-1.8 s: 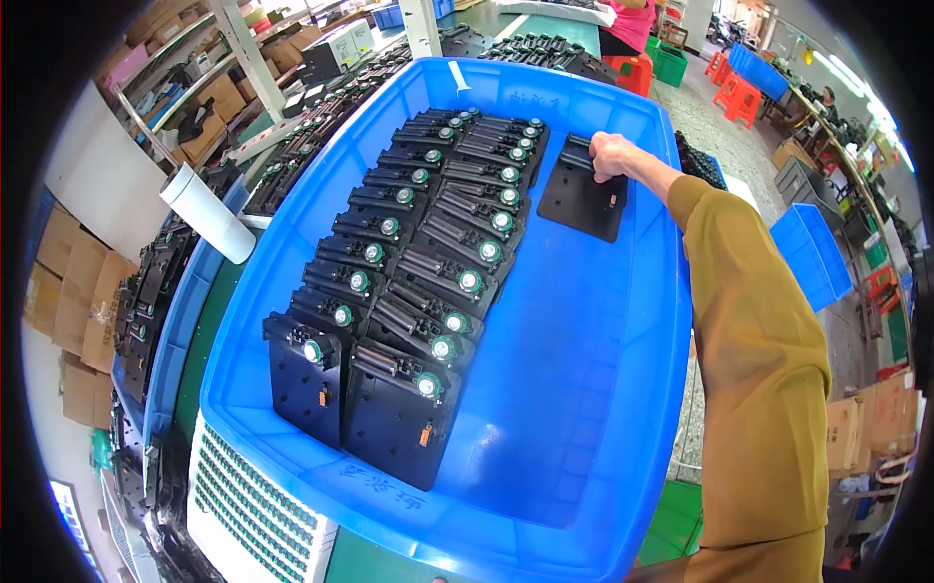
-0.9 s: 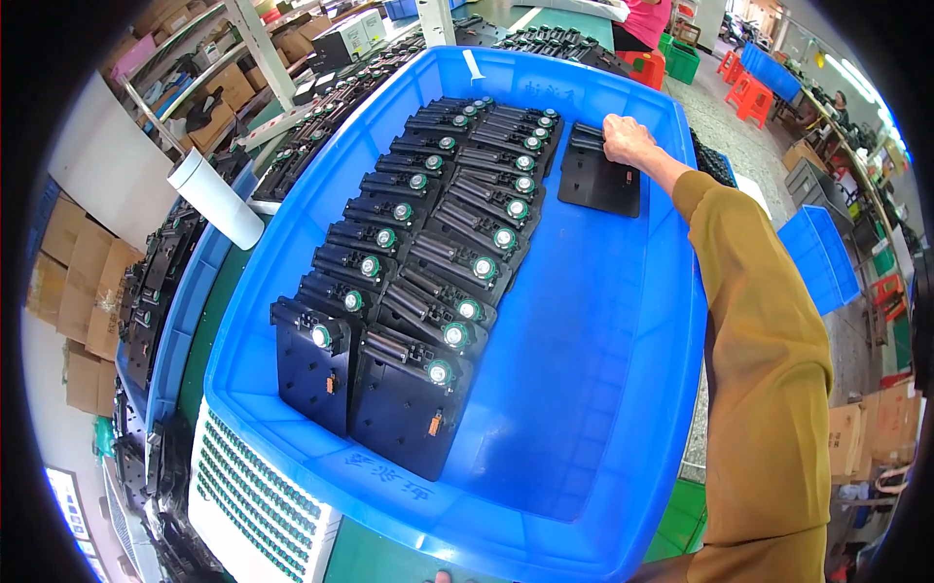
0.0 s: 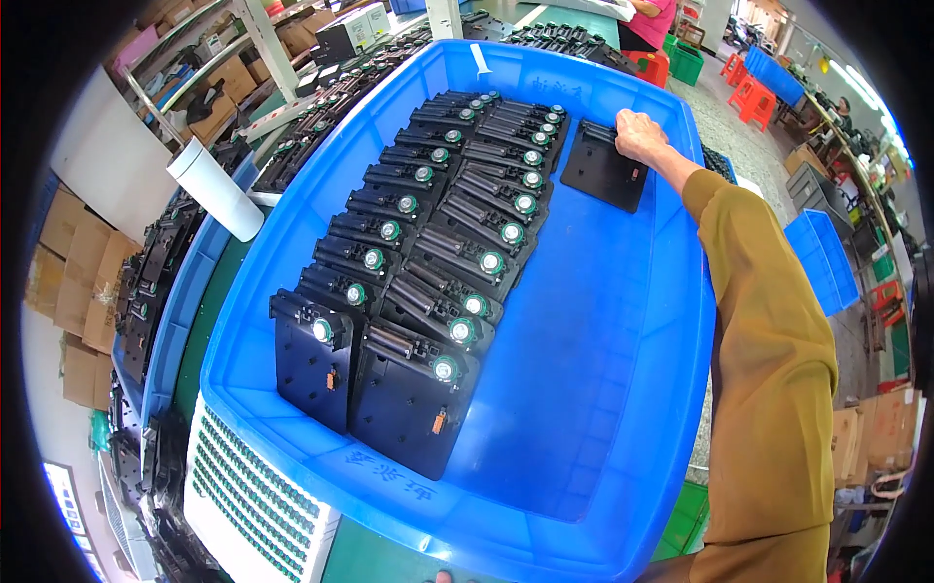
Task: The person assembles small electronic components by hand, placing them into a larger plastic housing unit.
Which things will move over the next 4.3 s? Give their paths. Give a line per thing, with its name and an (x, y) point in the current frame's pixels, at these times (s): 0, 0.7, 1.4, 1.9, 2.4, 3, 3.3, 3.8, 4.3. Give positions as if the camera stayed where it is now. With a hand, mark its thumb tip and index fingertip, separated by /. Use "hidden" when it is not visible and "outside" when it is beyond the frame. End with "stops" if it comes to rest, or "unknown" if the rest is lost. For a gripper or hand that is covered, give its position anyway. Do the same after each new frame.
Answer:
black plastic housing plate with green and orange parts: (606, 168) (613, 175) (601, 178) (593, 224) stops
right hand: (619, 121)/(618, 128) (620, 126)/(618, 130) (621, 150)/(613, 143) (637, 127)/(633, 122) (647, 159)/(641, 158) (630, 161)/(637, 149) (625, 155)/(632, 146) (633, 160)/(639, 154) (652, 156)/(654, 151)

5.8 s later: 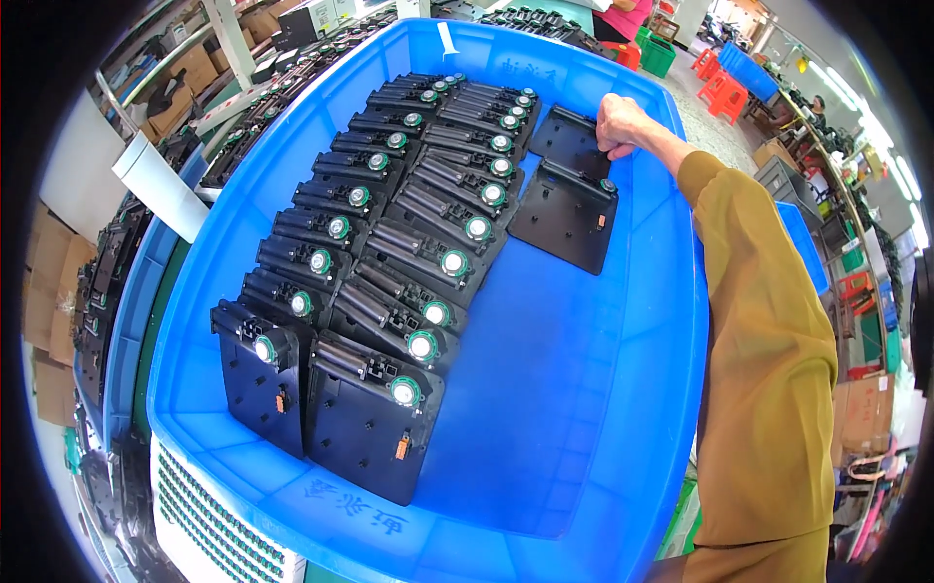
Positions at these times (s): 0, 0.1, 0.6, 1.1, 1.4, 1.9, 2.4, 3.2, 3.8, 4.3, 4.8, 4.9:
black plastic housing plate with green and orange parts: (565, 216) (565, 216) (565, 216) (565, 216) (565, 216) (565, 216) (565, 216) (565, 216) (565, 216) (565, 216) (568, 213) (574, 198)
right hand: (601, 144)/(599, 140) (599, 143)/(597, 138) (613, 117)/(607, 116) (593, 141)/(593, 138) (593, 144)/(591, 140) (599, 143)/(595, 140) (598, 143)/(597, 138) (604, 128)/(599, 131) (589, 142)/(585, 142) (573, 177)/(575, 155) (587, 186)/(587, 167) (593, 173)/(593, 154)

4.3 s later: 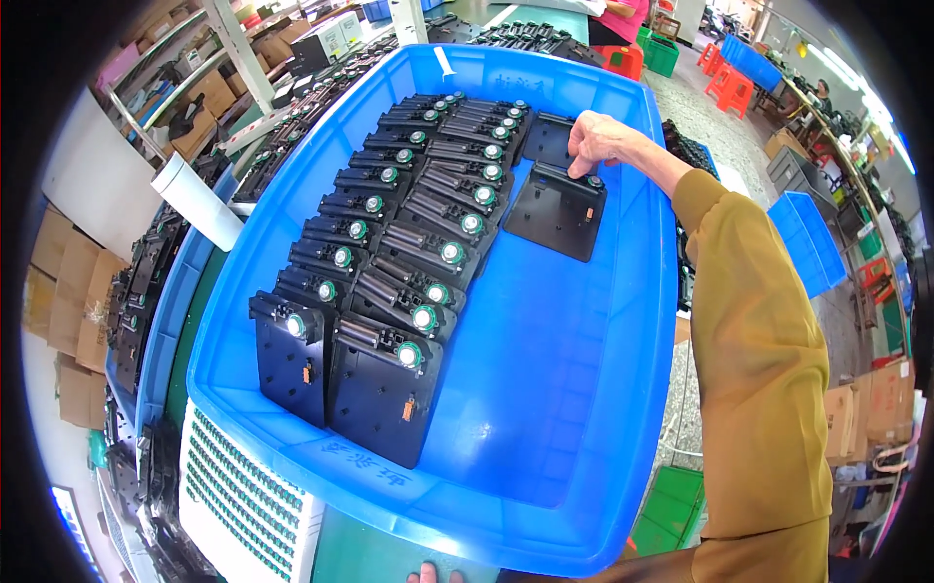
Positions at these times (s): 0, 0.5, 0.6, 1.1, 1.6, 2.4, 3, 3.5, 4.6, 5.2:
black plastic housing plate with green and orange parts: (556, 211) (563, 208) (567, 195) (568, 147) stops
black plastic housing plate: hidden hidden hidden hidden hidden hidden (162, 427) (162, 427) (106, 412) (338, 504)
left hand: outside/(458, 575) outside/(458, 575) outside/(458, 575) outside/(460, 582) outside outside/(468, 559) (505, 580)/(477, 551) (521, 565)/(496, 539) (525, 553)/(506, 526) outside
right hand: (571, 178)/(572, 157) (583, 185)/(583, 167) (589, 172)/(588, 155) (591, 126)/(582, 104) (582, 124)/(573, 106) (489, 86)/(483, 78) (220, 493)/(215, 471) (159, 473)/(148, 450) (98, 430)/(97, 424) (367, 542)/(355, 532)

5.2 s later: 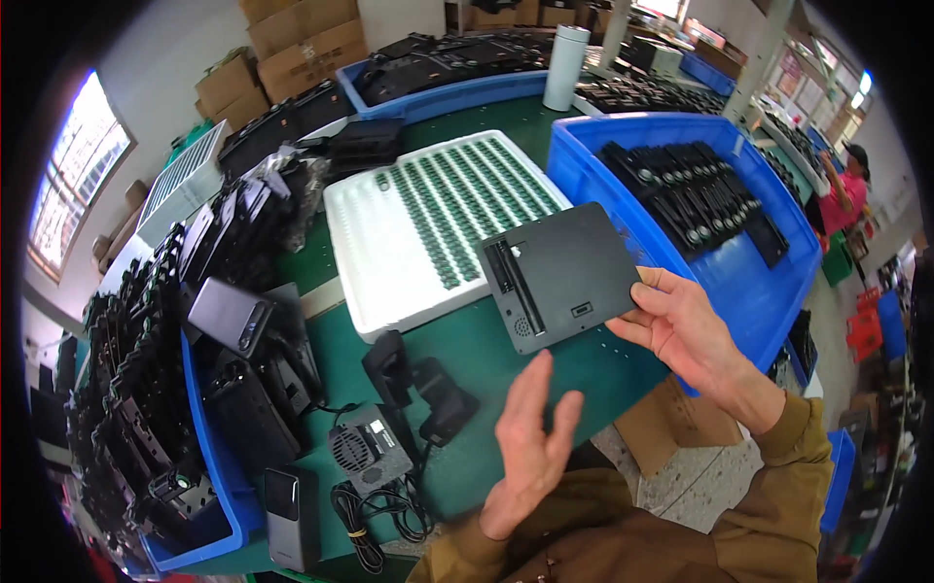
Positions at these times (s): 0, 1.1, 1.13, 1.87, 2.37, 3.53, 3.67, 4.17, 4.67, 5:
black plastic housing plate: (562, 277) (526, 351) (525, 350) (525, 360) stops
small round green and silver component: hidden hidden hidden hidden hidden (389, 185) (388, 183) (427, 190) (532, 302) (530, 305)
left hand: (569, 395)/(546, 358) (563, 403)/(558, 365) (560, 403)/(554, 364) (570, 418)/(554, 377) (565, 425)/(554, 376) (570, 421)/(557, 384) (571, 421)/(558, 385) (564, 416)/(548, 372) (556, 414)/(544, 372) (555, 415)/(543, 373)
right hand: (636, 283)/(618, 278) (599, 391)/(592, 384) (599, 392)/(590, 384) (417, 193)/(409, 187) (397, 183)/(393, 181) (392, 184)/(390, 180) (392, 181)/(390, 175) (431, 201)/(420, 180) (534, 316)/(531, 295) (531, 322)/(529, 302)

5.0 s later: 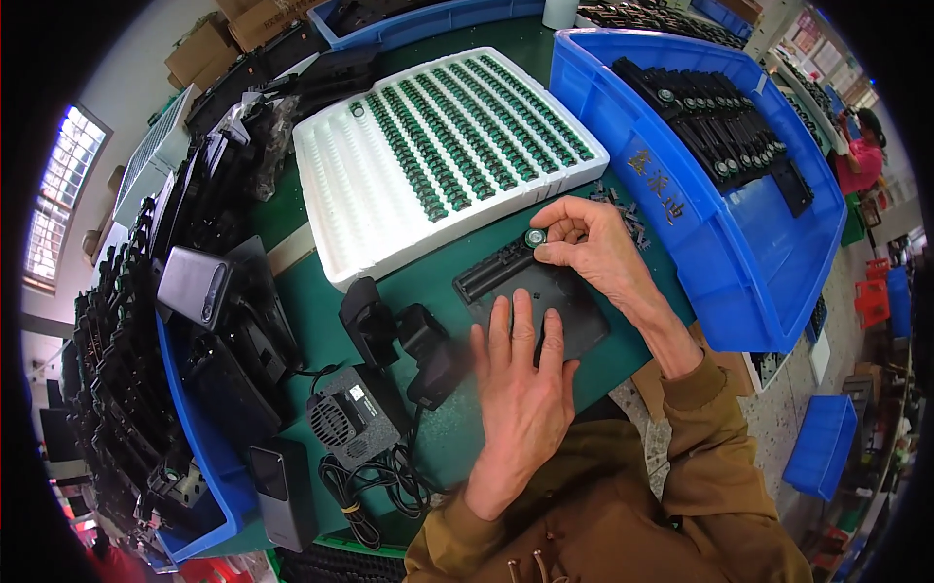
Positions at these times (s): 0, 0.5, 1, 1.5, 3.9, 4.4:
right hand: (537, 256)/(534, 232) (539, 253)/(531, 234) (538, 239)/(537, 236) (544, 233)/(531, 223) (534, 246)/(540, 233) (556, 234)/(554, 217)

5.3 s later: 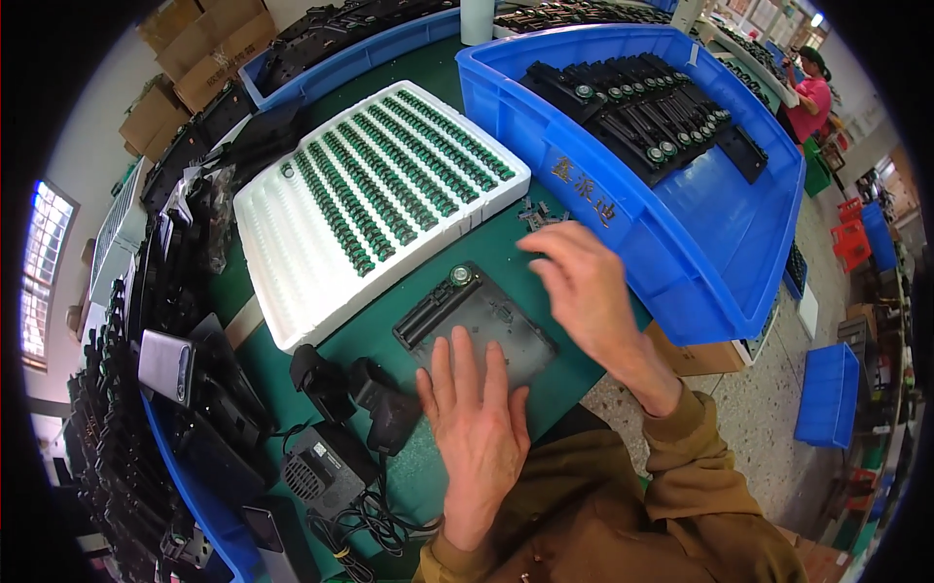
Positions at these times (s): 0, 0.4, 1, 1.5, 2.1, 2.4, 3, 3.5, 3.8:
small orange and metal slide switch: hidden (548, 247) (535, 259) (527, 287) (498, 305) (502, 307) stops
right hand: (541, 264)/(528, 244) (552, 262)/(544, 236) (543, 266)/(536, 252) (532, 291)/(520, 276) (503, 310)/(510, 305) (511, 312)/(519, 309) (519, 320)/(521, 311) stops

